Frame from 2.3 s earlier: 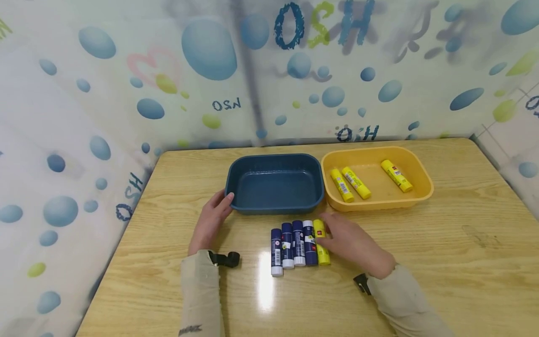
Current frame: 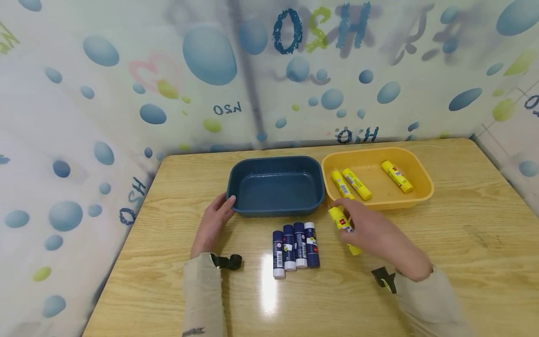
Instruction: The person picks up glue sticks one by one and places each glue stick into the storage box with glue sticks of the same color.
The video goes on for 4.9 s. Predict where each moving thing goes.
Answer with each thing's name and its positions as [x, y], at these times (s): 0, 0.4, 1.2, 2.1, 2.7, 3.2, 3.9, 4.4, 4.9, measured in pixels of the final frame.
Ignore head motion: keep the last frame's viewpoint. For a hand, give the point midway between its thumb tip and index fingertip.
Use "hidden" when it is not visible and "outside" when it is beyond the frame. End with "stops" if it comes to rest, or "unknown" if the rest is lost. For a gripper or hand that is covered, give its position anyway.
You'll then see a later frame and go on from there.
yellow glue stick: [345, 230] [364, 207] [380, 175] [381, 174] [379, 177] stops
right hand: [333, 220] [352, 197] [368, 164] [367, 168] [364, 172] [363, 174] [364, 172] [366, 176] [369, 183]

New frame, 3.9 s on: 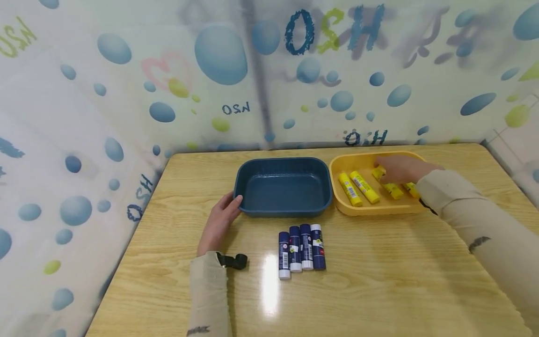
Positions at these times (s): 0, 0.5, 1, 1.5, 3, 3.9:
right hand: [372, 176] [374, 179] [377, 186] [370, 191] [379, 183] [449, 177]

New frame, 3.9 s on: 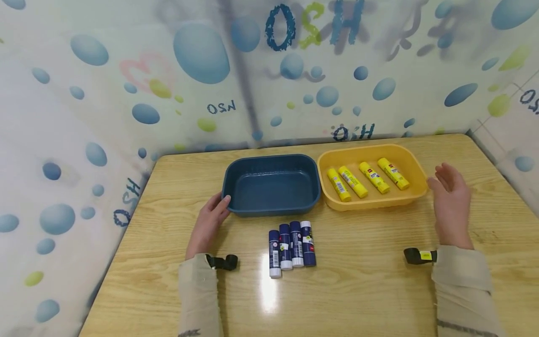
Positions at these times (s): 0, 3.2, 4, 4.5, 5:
left hand: [222, 194] [270, 233] [270, 234] [273, 235] [270, 240]
right hand: [434, 168] [410, 181] [411, 182] unknown

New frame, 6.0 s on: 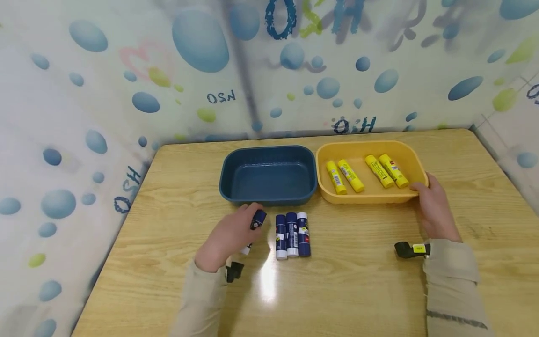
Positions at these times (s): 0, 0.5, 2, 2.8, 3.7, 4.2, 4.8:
dark blue glue stick: [253, 232] [244, 210] [236, 171] [240, 179] [244, 182] stops
left hand: [258, 220] [247, 196] [238, 160] [241, 164] [241, 159] [251, 166] [261, 173]

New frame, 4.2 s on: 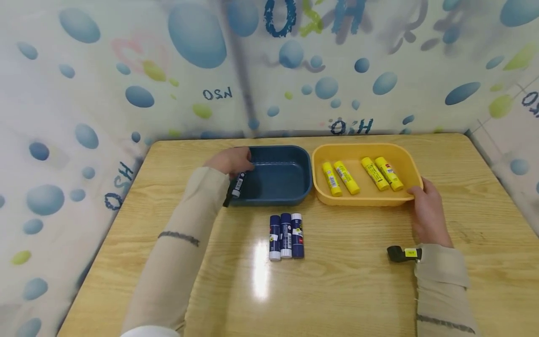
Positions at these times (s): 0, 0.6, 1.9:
left hand: [246, 165] [256, 172] [264, 197]

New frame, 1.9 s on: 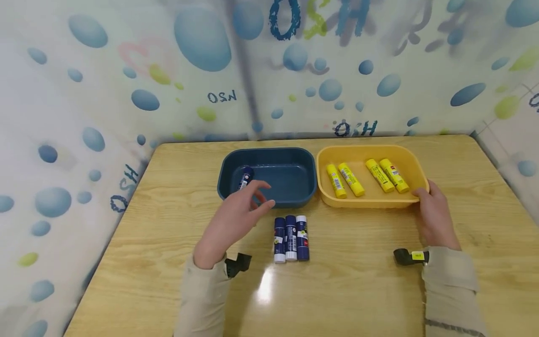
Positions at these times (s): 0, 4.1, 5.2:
dark blue glue stick: [280, 240] [274, 235] [254, 182]
left hand: [270, 198] [280, 221] [260, 168]

